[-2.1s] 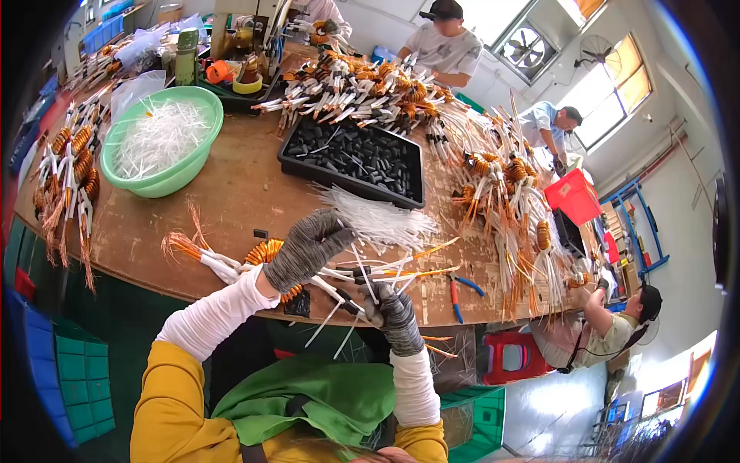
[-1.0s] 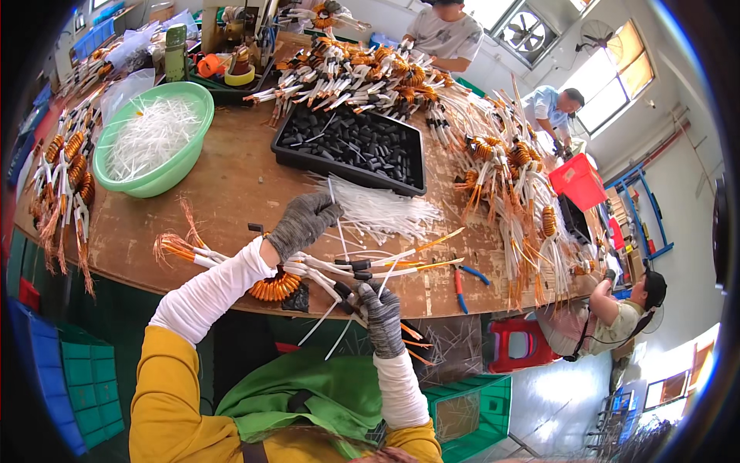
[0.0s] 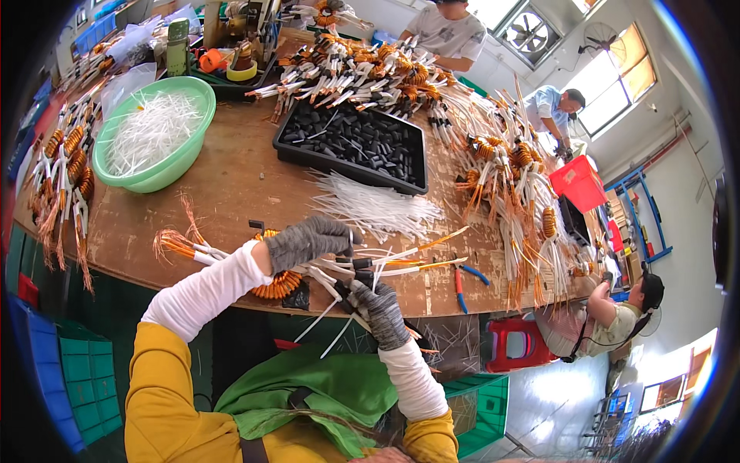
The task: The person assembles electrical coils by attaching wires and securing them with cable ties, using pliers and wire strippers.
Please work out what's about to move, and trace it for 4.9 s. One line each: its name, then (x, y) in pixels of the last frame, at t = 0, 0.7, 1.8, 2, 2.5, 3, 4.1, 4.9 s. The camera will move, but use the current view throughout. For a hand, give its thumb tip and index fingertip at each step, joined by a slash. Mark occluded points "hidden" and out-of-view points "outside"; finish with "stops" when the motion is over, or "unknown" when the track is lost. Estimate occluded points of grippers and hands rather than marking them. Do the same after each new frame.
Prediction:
copper coil with white leads and black sleeves: (275, 271) (268, 261) (268, 263) (268, 264) (269, 260) (268, 258) (267, 256) (269, 262)
white cable tie: (379, 270) (379, 270) (379, 270) (379, 270) (359, 306) (406, 285) stops
left hand: (353, 243)/(359, 243) (352, 267)/(360, 257) (351, 296)/(362, 287) (351, 297)/(359, 287) (348, 283)/(356, 264) (346, 275)/(357, 258) (380, 242)/(377, 249) (368, 278)/(376, 268)
right hand: (355, 284)/(348, 287) (365, 285)/(353, 285) (354, 296)/(352, 293) (351, 300)/(346, 294) (338, 314)/(337, 318) (351, 294)/(343, 298) (385, 285)/(372, 289) (384, 288)/(373, 301)

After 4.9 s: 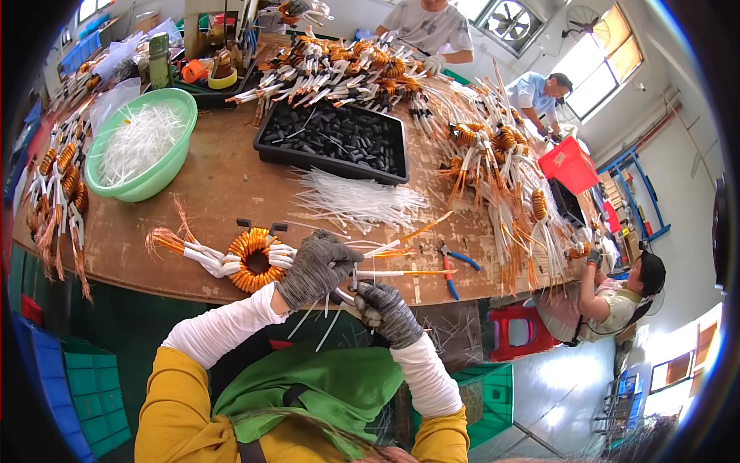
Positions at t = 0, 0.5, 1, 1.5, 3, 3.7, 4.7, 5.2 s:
white cable tie: (375, 270) (375, 270) (361, 302) hidden hidden (343, 304) stops
left hand: (352, 269)/(360, 258) (356, 286)/(366, 276) (356, 273)/(369, 258) (362, 284)/(366, 258) (359, 282)/(357, 272) (365, 291)/(358, 280) (357, 284)/(363, 272) (356, 286)/(356, 275)
right hand: (370, 278)/(360, 292) (370, 283)/(365, 295) (347, 310)/(348, 321) (364, 272)/(359, 271) (356, 285)/(352, 286) (383, 197)/(396, 184) (368, 282)/(376, 276) (448, 296)/(455, 297)

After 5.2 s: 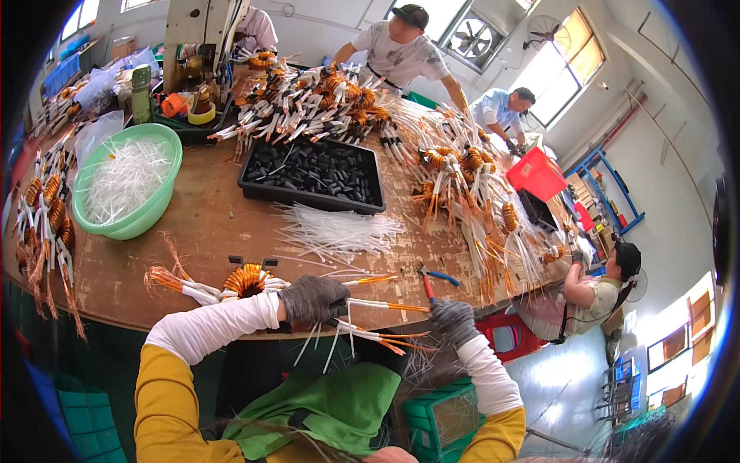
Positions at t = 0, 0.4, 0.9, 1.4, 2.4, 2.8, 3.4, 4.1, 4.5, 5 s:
copper coil with white leads and black sleeves: (249, 286) (254, 294) (255, 295) (228, 285) stops
red and blue handled pliers: (434, 281) (434, 281) (434, 281) (434, 281) (448, 277) (367, 285) (353, 294) (333, 288) (330, 288) (351, 282)
left hand: (344, 311)/(343, 302) (318, 311)/(321, 268) (289, 310)/(287, 282) (258, 301)/(262, 272) (278, 298)/(282, 276) (321, 318)/(329, 308) (312, 321)/(326, 313) (284, 294)/(292, 288) (289, 302)/(295, 294) (208, 230)/(209, 221)
right hand: (430, 312)/(437, 312) (487, 316)/(487, 321) (463, 315)/(469, 317) (445, 302)/(458, 290) (449, 290)/(461, 267) (391, 289)/(382, 263) (377, 296)/(365, 273) (357, 290)/(347, 263) (353, 294)/(343, 264) (373, 296)/(367, 268)

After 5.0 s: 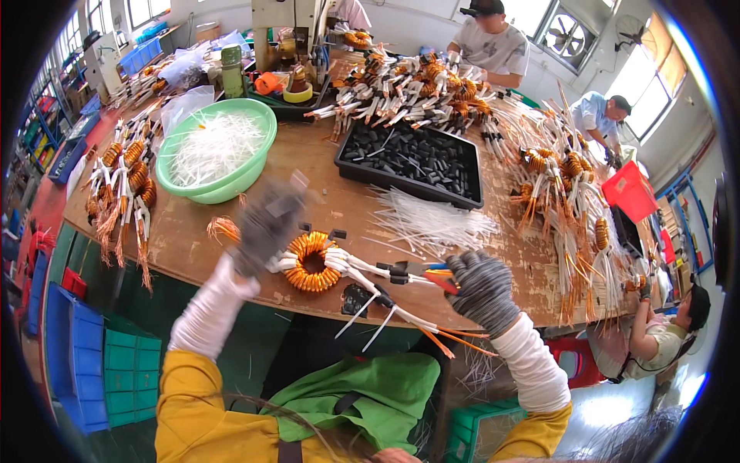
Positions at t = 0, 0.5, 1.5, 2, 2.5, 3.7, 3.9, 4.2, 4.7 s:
copper coil with white leads and black sleeves: (312, 262) (312, 262) (312, 262) (312, 262) (324, 265) (320, 285) (261, 318) (133, 204) (108, 117)
red and blue handled pliers: (435, 274) (429, 312) (400, 302) (519, 278) (531, 305) (525, 292) stops
left hand: (294, 202)/(296, 193) (336, 318)/(341, 310) (372, 321)/(375, 337) (253, 166)/(277, 177) (330, 249)/(332, 245) (281, 295)/(278, 279) (253, 338)/(239, 317) (143, 254)/(120, 240) (108, 135)/(99, 139)
right hand: (454, 292)/(454, 262) (455, 315)/(448, 289) (422, 313)/(425, 288) (517, 300)/(533, 278) (549, 291)/(556, 287) (433, 330)/(432, 319) (446, 304)/(439, 294) (358, 180)/(322, 140) (418, 311)/(417, 300)

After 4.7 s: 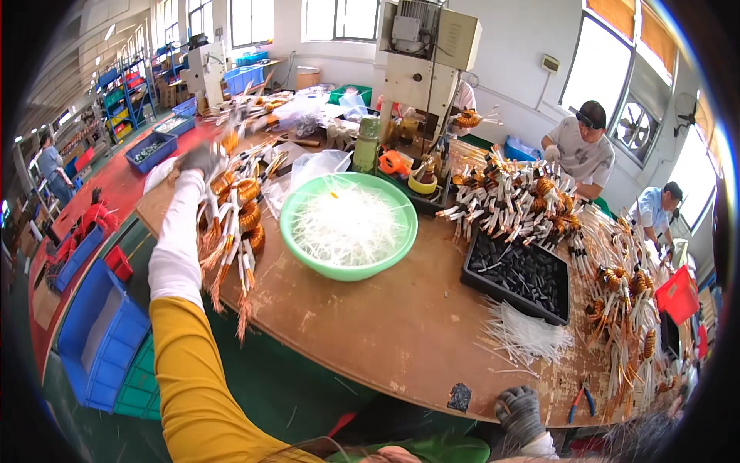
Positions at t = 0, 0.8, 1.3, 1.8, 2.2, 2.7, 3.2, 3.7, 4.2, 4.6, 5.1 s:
copper coil with white leads: (649, 344) (649, 344) (649, 344) (652, 347) (646, 350) (644, 395) hidden (533, 442) (391, 346) (394, 352) (399, 355)
left hand: (227, 158)/(214, 155) (318, 200)/(326, 185) (414, 384)/(425, 371) (423, 384)/(437, 375) (428, 385)/(442, 375) (426, 386)/(438, 379) (506, 436)/(516, 430) (511, 445)/(536, 411) (369, 320)/(372, 330) (415, 354)/(411, 349) (467, 387)/(457, 388)
right hand: (501, 410)/(503, 401) (491, 403)/(495, 400) (550, 414)/(554, 409) (647, 373)/(656, 375) (625, 381)/(641, 385) (634, 414)/(626, 423) (615, 461)/(612, 462) outside/(539, 461) (480, 389)/(481, 380) (486, 398)/(481, 393) (509, 407)/(511, 409)

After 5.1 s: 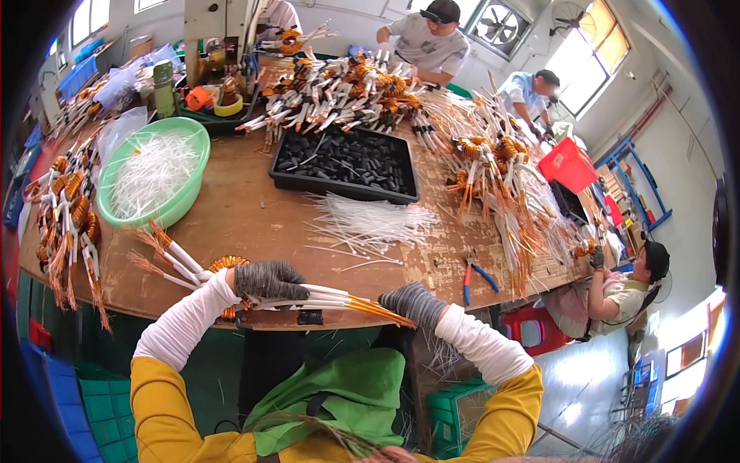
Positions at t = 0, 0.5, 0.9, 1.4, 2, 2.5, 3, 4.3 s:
copper coil with white leads: (231, 286) (245, 279) (254, 283) (246, 279) (273, 288) (272, 289) (277, 286) (269, 278)
left hand: (308, 297)/(304, 302) (322, 263)/(315, 280) (326, 283)/(320, 295) (326, 285)/(317, 299) (344, 283)/(335, 299) (349, 292)/(340, 306) (356, 287)/(348, 298) (360, 312)/(349, 310)
right hand: (383, 306)/(389, 306) (475, 305)/(479, 303) (339, 279)/(335, 269) (523, 297)/(524, 298) (383, 320)/(388, 302) (422, 308)/(434, 306) (430, 306)/(434, 296) (369, 160)/(379, 156)

